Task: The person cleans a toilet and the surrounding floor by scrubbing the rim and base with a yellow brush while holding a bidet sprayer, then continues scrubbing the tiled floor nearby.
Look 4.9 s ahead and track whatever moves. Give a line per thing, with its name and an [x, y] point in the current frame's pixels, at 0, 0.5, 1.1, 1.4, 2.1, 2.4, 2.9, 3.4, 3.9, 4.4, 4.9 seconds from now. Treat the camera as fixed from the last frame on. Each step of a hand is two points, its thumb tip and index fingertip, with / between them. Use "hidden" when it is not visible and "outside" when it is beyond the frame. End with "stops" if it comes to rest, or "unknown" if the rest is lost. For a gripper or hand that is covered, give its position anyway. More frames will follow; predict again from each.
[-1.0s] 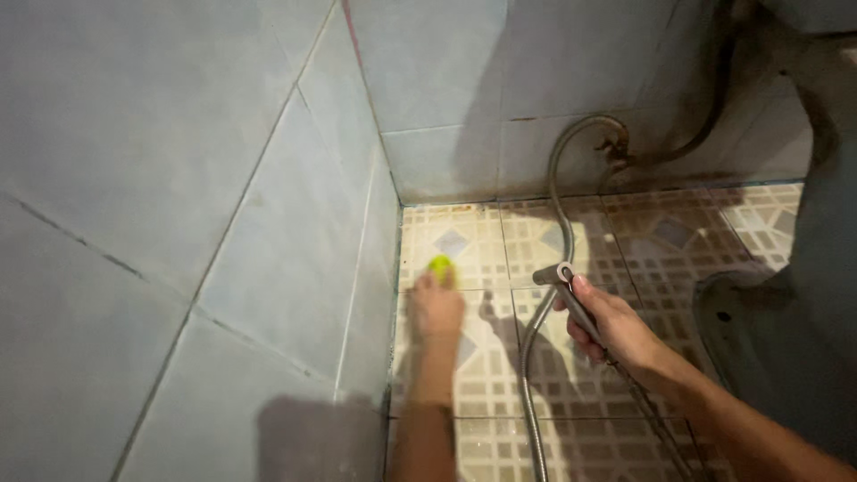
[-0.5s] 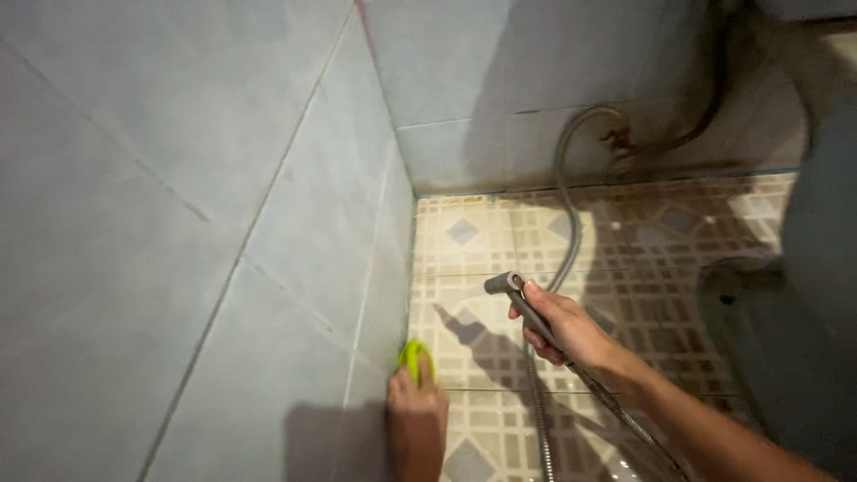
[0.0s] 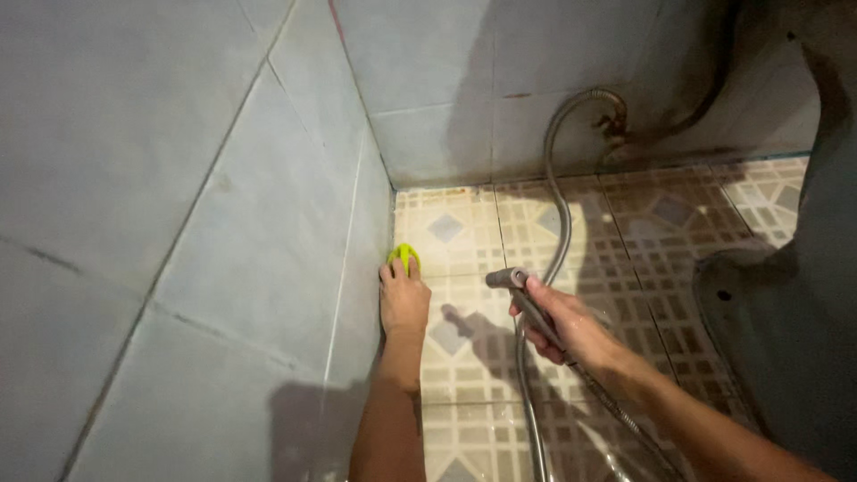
yellow scrub brush: [404, 261] [436, 296] [485, 352] [408, 327] [406, 362] [509, 352] [503, 268] [530, 348] [553, 280] [586, 270] [566, 360]
metal bidet sprayer with hose: [521, 295] [547, 308] [552, 343] [586, 338] [603, 352] [612, 340] [609, 321] [611, 333] [663, 311] [638, 290] [579, 327]
left hand: [417, 281]/[409, 257] [573, 355]/[573, 324] [503, 368]/[486, 358] [429, 367]/[420, 341] [429, 387]/[409, 350] [529, 393]/[516, 351] [517, 296]/[509, 265] [550, 395]/[534, 358] [567, 308]/[546, 281] [588, 284]/[593, 294] [570, 399]/[576, 376]
right hand: [537, 276]/[513, 317] [560, 291]/[538, 330] [570, 324]/[547, 359] [609, 326]/[581, 367] [626, 340]/[600, 381] [632, 325]/[606, 363] [630, 310]/[603, 348] [629, 320]/[602, 358] [678, 299]/[649, 338] [654, 279]/[625, 284] [598, 324]/[580, 341]

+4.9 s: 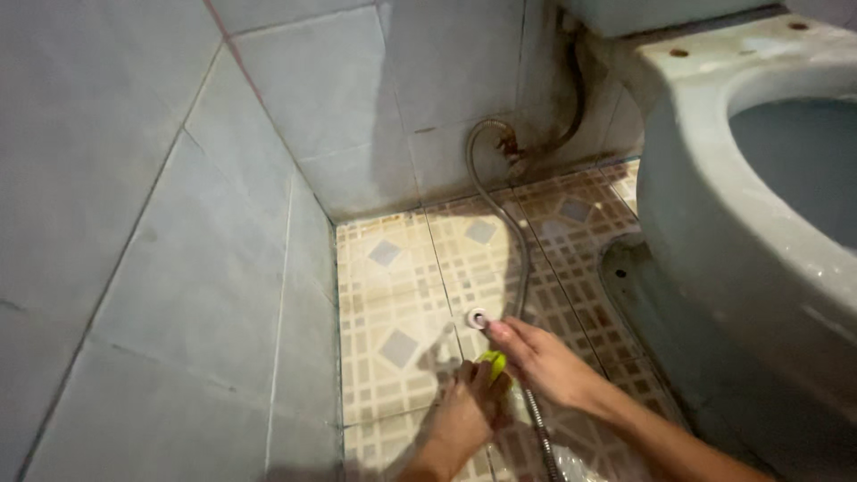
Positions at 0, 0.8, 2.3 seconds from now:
yellow scrub brush: [493, 364] hidden [374, 252]
metal bidet sprayer with hose: [486, 332] [541, 327] [482, 255]
left hand: [499, 399]/[503, 377] [574, 405]/[571, 387] [388, 271]/[381, 248]
right hand: [496, 326]/[492, 344] [554, 322]/[549, 339] [489, 246]/[475, 276]

